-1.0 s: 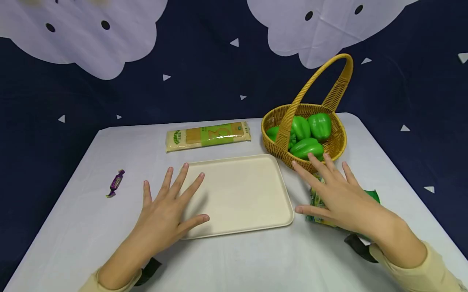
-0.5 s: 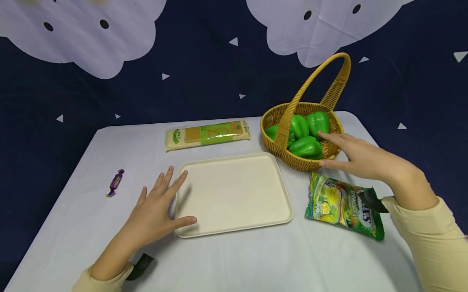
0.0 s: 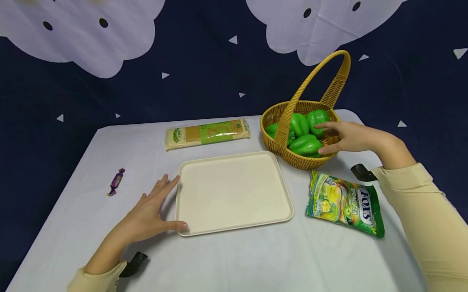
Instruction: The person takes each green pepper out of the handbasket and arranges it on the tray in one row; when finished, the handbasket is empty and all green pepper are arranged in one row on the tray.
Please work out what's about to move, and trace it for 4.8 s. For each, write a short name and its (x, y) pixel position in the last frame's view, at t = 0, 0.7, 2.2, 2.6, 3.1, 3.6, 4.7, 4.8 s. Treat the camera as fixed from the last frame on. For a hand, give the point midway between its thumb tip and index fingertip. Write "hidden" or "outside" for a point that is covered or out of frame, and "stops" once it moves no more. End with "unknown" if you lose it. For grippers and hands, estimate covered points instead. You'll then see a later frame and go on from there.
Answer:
green bell pepper: (305, 145) (306, 145) (304, 144) (304, 144) (304, 143) (307, 140) (274, 149) (268, 153)
left hand: (184, 201) (184, 211) (182, 211) unknown
right hand: (316, 140) (311, 145) (309, 141) (308, 140) (308, 140) (313, 135) (278, 146) (270, 150)

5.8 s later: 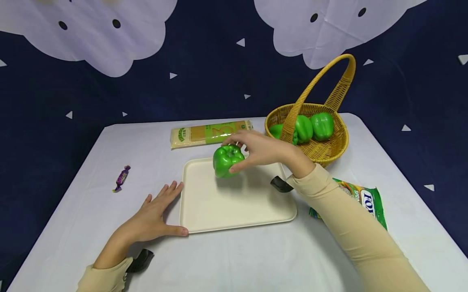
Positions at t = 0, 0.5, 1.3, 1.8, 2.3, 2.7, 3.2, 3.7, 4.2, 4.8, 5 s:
green bell pepper: (228, 161) (213, 162) (203, 163) (201, 163) (200, 163) stops
right hand: (227, 159) (210, 160) (198, 162) (196, 161) (194, 160) (194, 161) (196, 163) (197, 161) (214, 156) (258, 156) (281, 157)

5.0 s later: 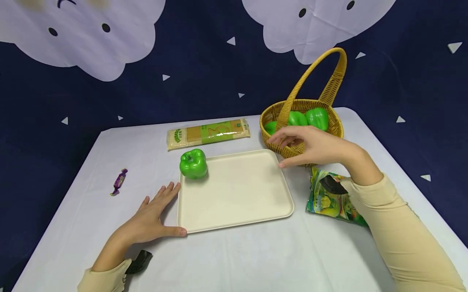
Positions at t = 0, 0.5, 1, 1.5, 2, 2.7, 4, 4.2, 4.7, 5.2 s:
green bell pepper: (272, 128) (272, 128) (272, 128) (272, 128) (272, 128) (274, 130) (274, 130) (274, 130) (276, 130) (284, 130)
right hand: (275, 154) (297, 131) (288, 132) (284, 132) (279, 133) (277, 136) (276, 135) (275, 135) (276, 135) (284, 131)

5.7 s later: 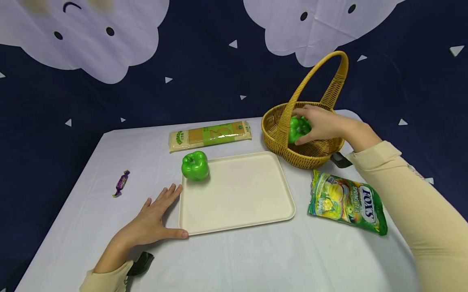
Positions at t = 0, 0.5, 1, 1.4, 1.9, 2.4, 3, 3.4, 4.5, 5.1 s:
green bell pepper: (297, 130) (305, 130) (312, 132) (314, 136) (309, 143) (301, 147) (284, 151) (274, 152) (249, 155) (240, 156)
right hand: (294, 130) (304, 130) (309, 132) (311, 135) (307, 143) (298, 146) (282, 150) (271, 150) (244, 154) (235, 155)

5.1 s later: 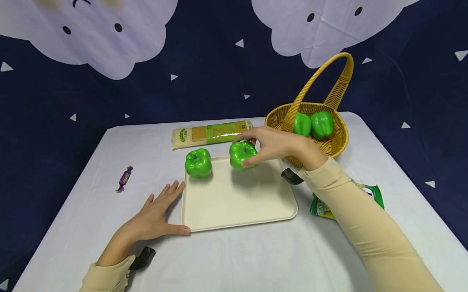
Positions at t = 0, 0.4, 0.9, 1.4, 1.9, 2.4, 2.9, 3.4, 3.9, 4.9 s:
green bell pepper: (244, 155) (237, 156) (231, 157) (228, 158) (227, 159) stops
right hand: (239, 154) (233, 154) (227, 154) (224, 154) (222, 155) (220, 156) (220, 156) (223, 155) (238, 152) (295, 141)

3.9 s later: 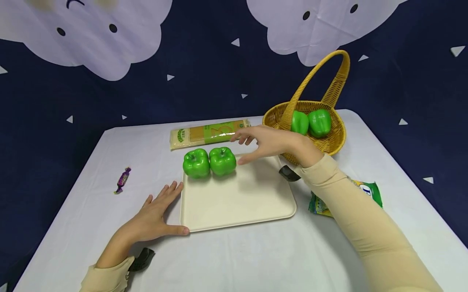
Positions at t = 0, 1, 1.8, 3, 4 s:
green bell pepper: (299, 123) (299, 123) (299, 123) (298, 125) (302, 134)
right hand: (235, 151) (292, 139) (301, 116) (293, 116) (293, 129)

